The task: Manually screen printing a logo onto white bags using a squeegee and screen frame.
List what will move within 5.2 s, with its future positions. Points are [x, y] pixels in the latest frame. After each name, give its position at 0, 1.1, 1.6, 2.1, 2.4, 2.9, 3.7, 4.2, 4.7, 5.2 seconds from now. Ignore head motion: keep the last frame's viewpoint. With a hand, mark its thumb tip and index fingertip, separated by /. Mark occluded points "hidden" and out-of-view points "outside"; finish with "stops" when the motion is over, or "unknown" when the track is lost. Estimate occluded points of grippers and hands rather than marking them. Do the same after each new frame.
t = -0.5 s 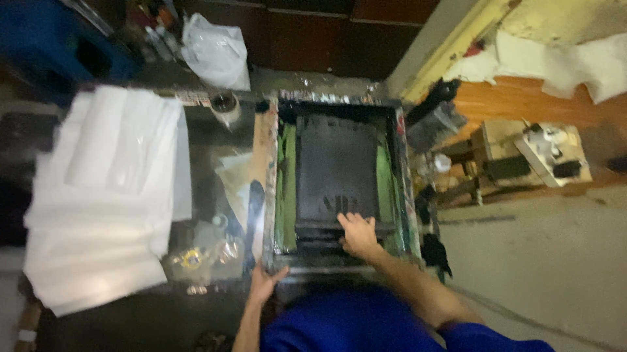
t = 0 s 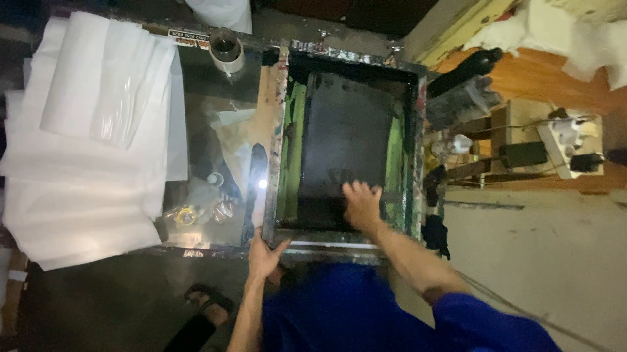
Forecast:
black squeegee: [345, 203] [462, 153] outside outside [521, 29] [362, 212] [347, 193] [344, 209] [353, 112] [389, 190]
screen printing frame: [348, 152] [411, 139] [468, 47] [478, 36] [454, 90] [357, 156] [343, 161] [342, 157] [354, 155] [375, 151]
white plastic bag: hidden [352, 214] [342, 188] [276, 177] [196, 172] [188, 174] stops
left hand: [289, 241]/[261, 226] [309, 193]/[291, 180] [307, 218]/[298, 218] [223, 186]/[219, 175] [103, 162]/[74, 139] [290, 245]/[273, 219] [284, 244]/[270, 224] [285, 242]/[259, 231] unknown
right hand: [347, 203]/[347, 187] [456, 173]/[476, 144] [524, 2]/outside outside [506, 63]/[546, 15] [375, 211]/[374, 198] [343, 208]/[342, 186] [346, 215]/[342, 198] [353, 116]/[350, 100] [393, 200]/[394, 176]

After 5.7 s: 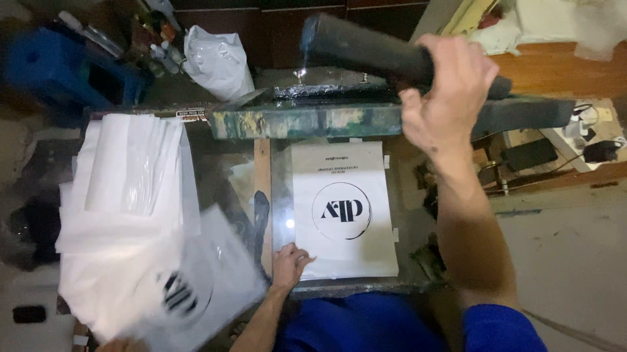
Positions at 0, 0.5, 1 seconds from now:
black squeegee: [402, 59] [420, 36] [376, 238]
screen printing frame: [377, 110] [372, 88] [350, 191]
white plastic bag: [343, 210] [268, 227] [183, 233]
left hand: [314, 259]/[308, 258] [195, 235]/[214, 238] [280, 274]/[270, 254]
right hand: [403, 89]/[416, 54] [400, 60]/[425, 16] [380, 253]/[381, 229]

